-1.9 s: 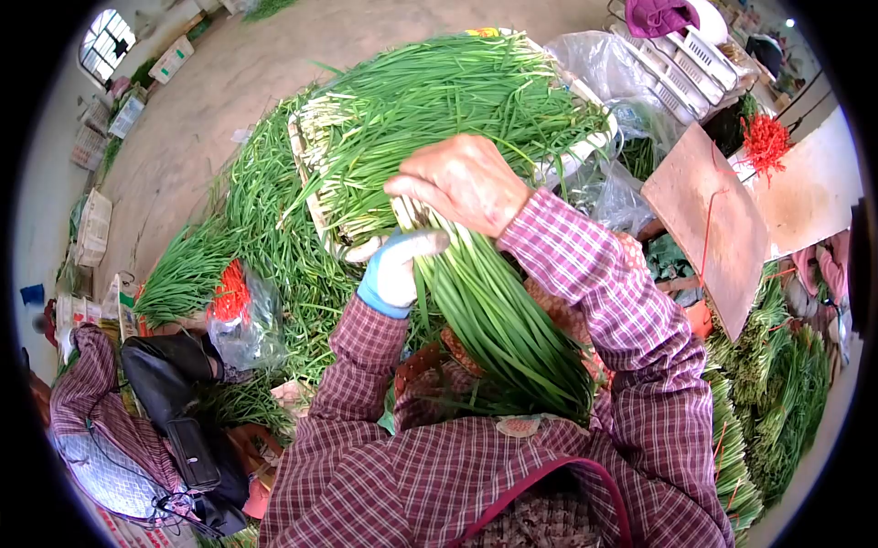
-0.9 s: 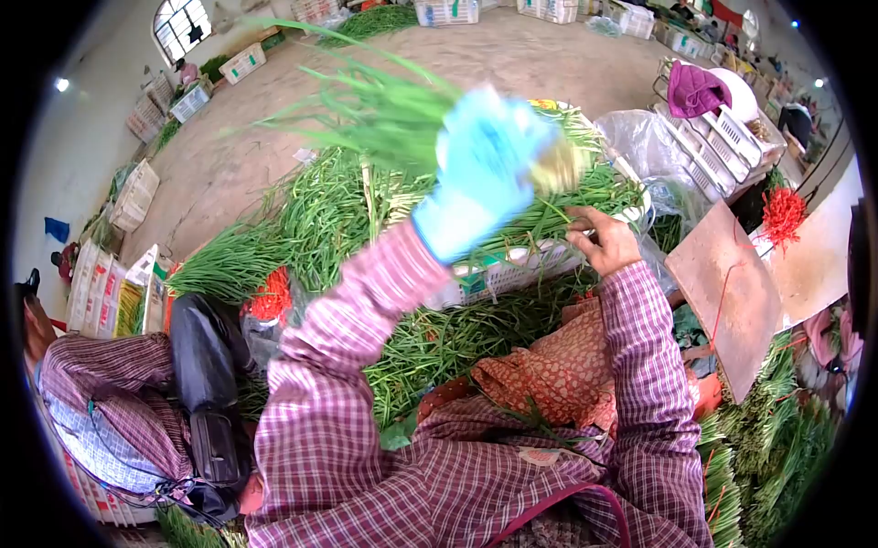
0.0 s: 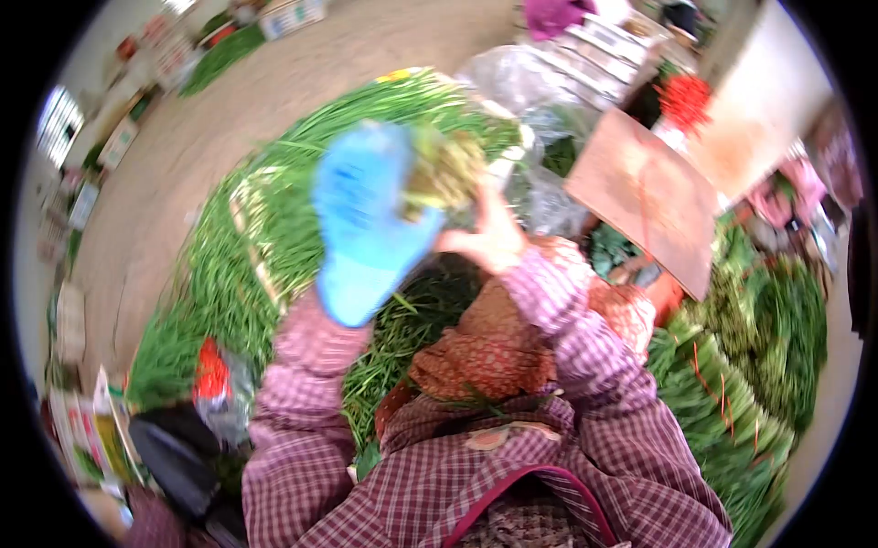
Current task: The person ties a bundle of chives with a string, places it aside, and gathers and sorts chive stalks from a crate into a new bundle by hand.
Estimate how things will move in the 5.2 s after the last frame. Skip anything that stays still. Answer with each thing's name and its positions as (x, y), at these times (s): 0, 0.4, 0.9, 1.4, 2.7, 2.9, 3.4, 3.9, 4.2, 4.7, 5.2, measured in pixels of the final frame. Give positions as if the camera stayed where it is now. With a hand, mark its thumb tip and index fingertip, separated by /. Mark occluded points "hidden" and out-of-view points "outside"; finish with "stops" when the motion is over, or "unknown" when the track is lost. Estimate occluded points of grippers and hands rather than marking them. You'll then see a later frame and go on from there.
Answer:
bunch of green chives: (418, 178) (777, 103) (711, 193) (651, 197) (673, 221) stops
bunch of green chives: hidden hidden hidden hidden hidden hidden (389, 117) (387, 112) (382, 89) (392, 97) (394, 102)
right hand: (424, 255)/(460, 137) (582, 68)/outside (716, 218)/(723, 179) (648, 211)/(664, 182) (486, 192)/(486, 184) (493, 188)/(491, 180) (505, 185)/(502, 182) (487, 141)/(486, 137) (427, 86)/(449, 75) (424, 80)/(429, 79) (424, 83)/(438, 79)

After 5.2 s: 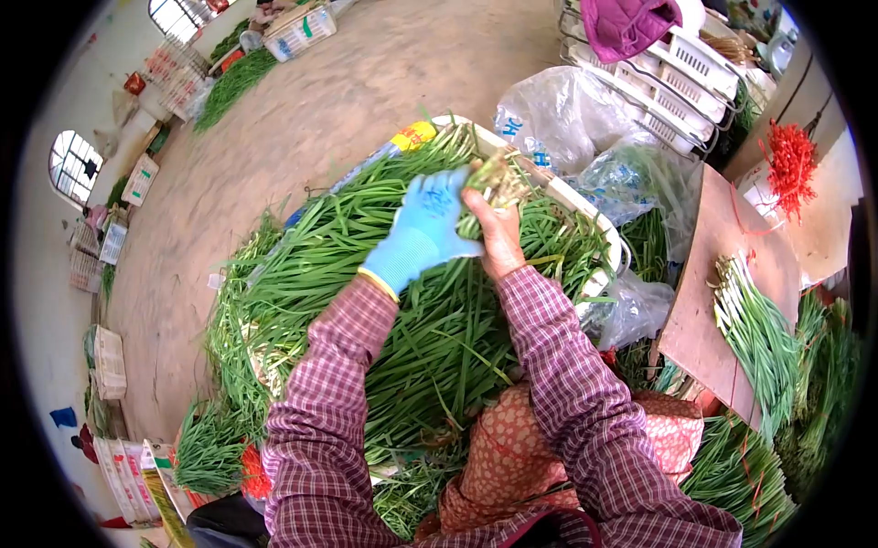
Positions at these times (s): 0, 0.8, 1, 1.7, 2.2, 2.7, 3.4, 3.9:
bunch of green chives: (418, 219) (579, 134) (697, 104) outside (416, 485) (402, 487) (364, 538) (369, 498)
left hand: (481, 251)/(466, 161) (395, 296)/(361, 236) (350, 299)/(327, 252) outside/(423, 508) (411, 483)/(438, 467) (396, 528)/(441, 488) outside/(408, 541) outside/(395, 528)
right hand: (463, 193)/(483, 164) (772, 59)/(742, 38) unknown

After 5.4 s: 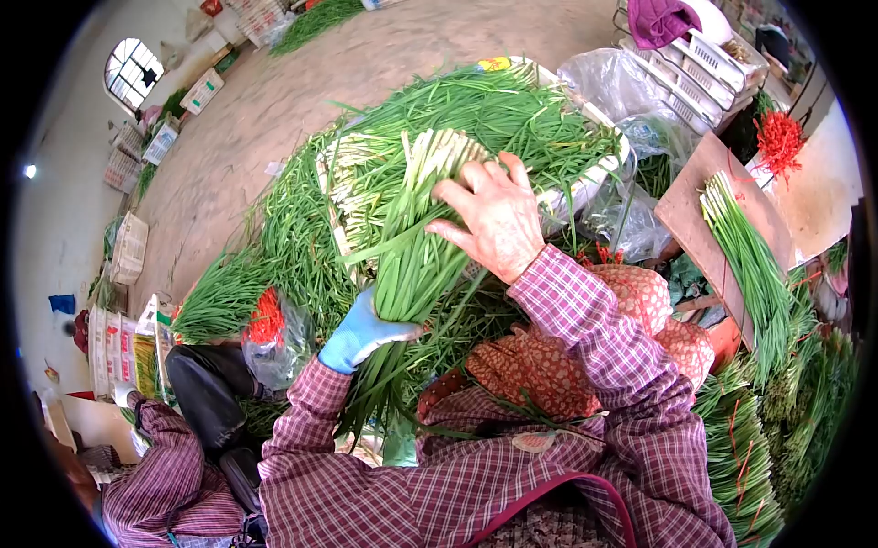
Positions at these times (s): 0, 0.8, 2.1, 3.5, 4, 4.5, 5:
bunch of green chives: (416, 260) (392, 263) (373, 249) (384, 251) (383, 254) (386, 260) (381, 262)
left hand: (422, 333)/(419, 286) (390, 333)/(385, 295) (344, 279)/(350, 217) (330, 276)/(366, 225) (323, 275)/(359, 229) (334, 276)/(372, 233) (322, 277)/(354, 236)
right hand: (436, 228)/(443, 194) (626, 121)/(637, 130) (472, 196)/(481, 186) (461, 209)/(474, 209) (515, 196)/(528, 195) (465, 245)/(482, 232) (506, 222)/(520, 224)

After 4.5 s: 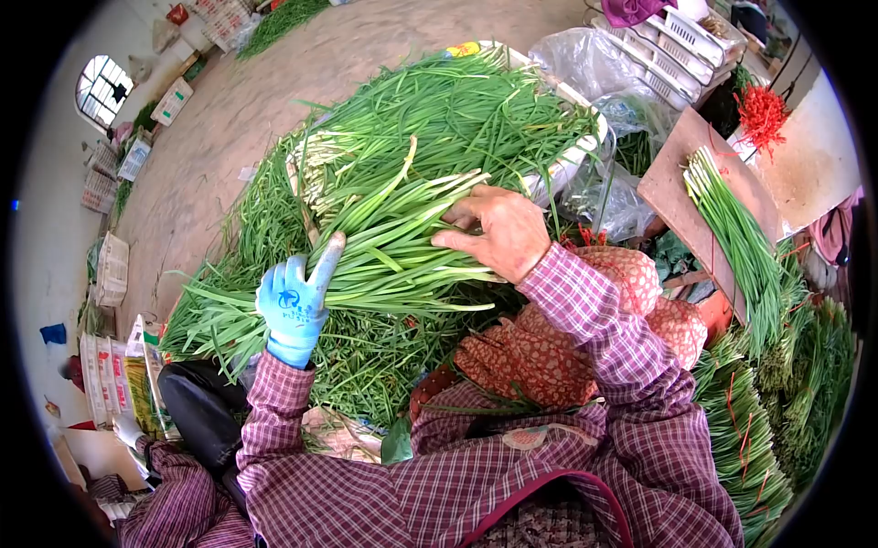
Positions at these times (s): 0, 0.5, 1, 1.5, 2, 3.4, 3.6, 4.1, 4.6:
bunch of green chives: (359, 263) (356, 264) (376, 279) (359, 278) (355, 276) (345, 266) (347, 267) (353, 272) (357, 272)
left hand: (309, 283)/(343, 236) (297, 285)/(325, 240) (319, 286)/(362, 254) (302, 292)/(333, 254) (299, 284)/(336, 244) (294, 296)/(308, 243) (311, 286)/(307, 243) (300, 291)/(316, 246) (300, 289)/(317, 247)
right hand: (441, 240)/(458, 225) (482, 213)/(497, 213) (418, 229)/(416, 214) (490, 198)/(501, 195) (459, 224)/(481, 213) (477, 210)/(481, 205) (453, 231)/(465, 225) (453, 265)/(471, 254) (454, 263)/(457, 257)

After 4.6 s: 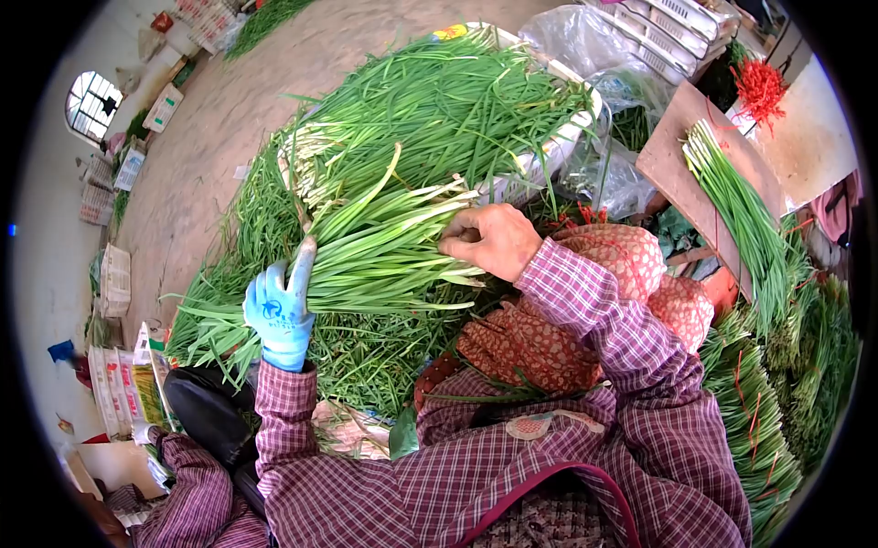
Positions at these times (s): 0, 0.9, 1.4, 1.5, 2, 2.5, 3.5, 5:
bunch of green chives: (348, 263) (337, 252) (350, 262) (355, 264) (346, 274) (358, 278) (380, 286) (448, 303)
left hand: (294, 284)/(307, 240) (330, 302)/(307, 259) (372, 327)/(366, 298) (375, 332)/(371, 302) (364, 338)/(365, 311) (377, 345)/(384, 324) (390, 357)/(398, 331) (459, 372)/(457, 344)
right hand: (447, 248)/(451, 241) (548, 145)/(540, 157) (417, 186)/(439, 172) (395, 190)/(420, 176) (520, 138)/(529, 134) (406, 183)/(420, 178) (429, 194)/(426, 189) (414, 227)/(431, 156)

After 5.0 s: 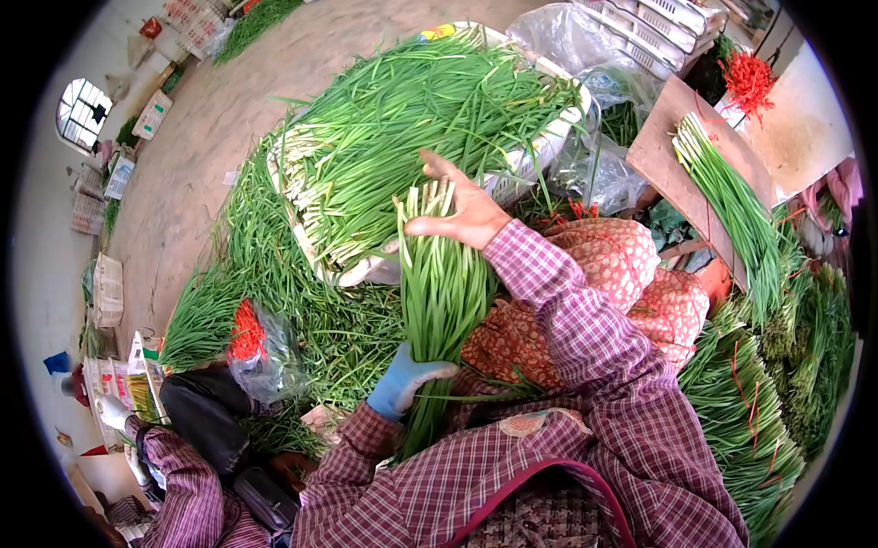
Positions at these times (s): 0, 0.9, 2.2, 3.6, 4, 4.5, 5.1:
bunch of green chives: (442, 301) (457, 311) (401, 306) (376, 299) (375, 298) (361, 303) (475, 244)
left hand: (455, 371)/(452, 343) (459, 376)/(454, 347) (417, 367)/(418, 343) (389, 364)/(400, 364) (387, 358)/(402, 353) (380, 367)/(399, 353) (507, 316)/(505, 284)
right hand: (406, 226)/(421, 155) (436, 235)/(443, 214) (537, 159)/(554, 124) (485, 185)/(476, 177) (427, 275)/(420, 249) (547, 163)/(556, 163) (478, 83)/(462, 86)

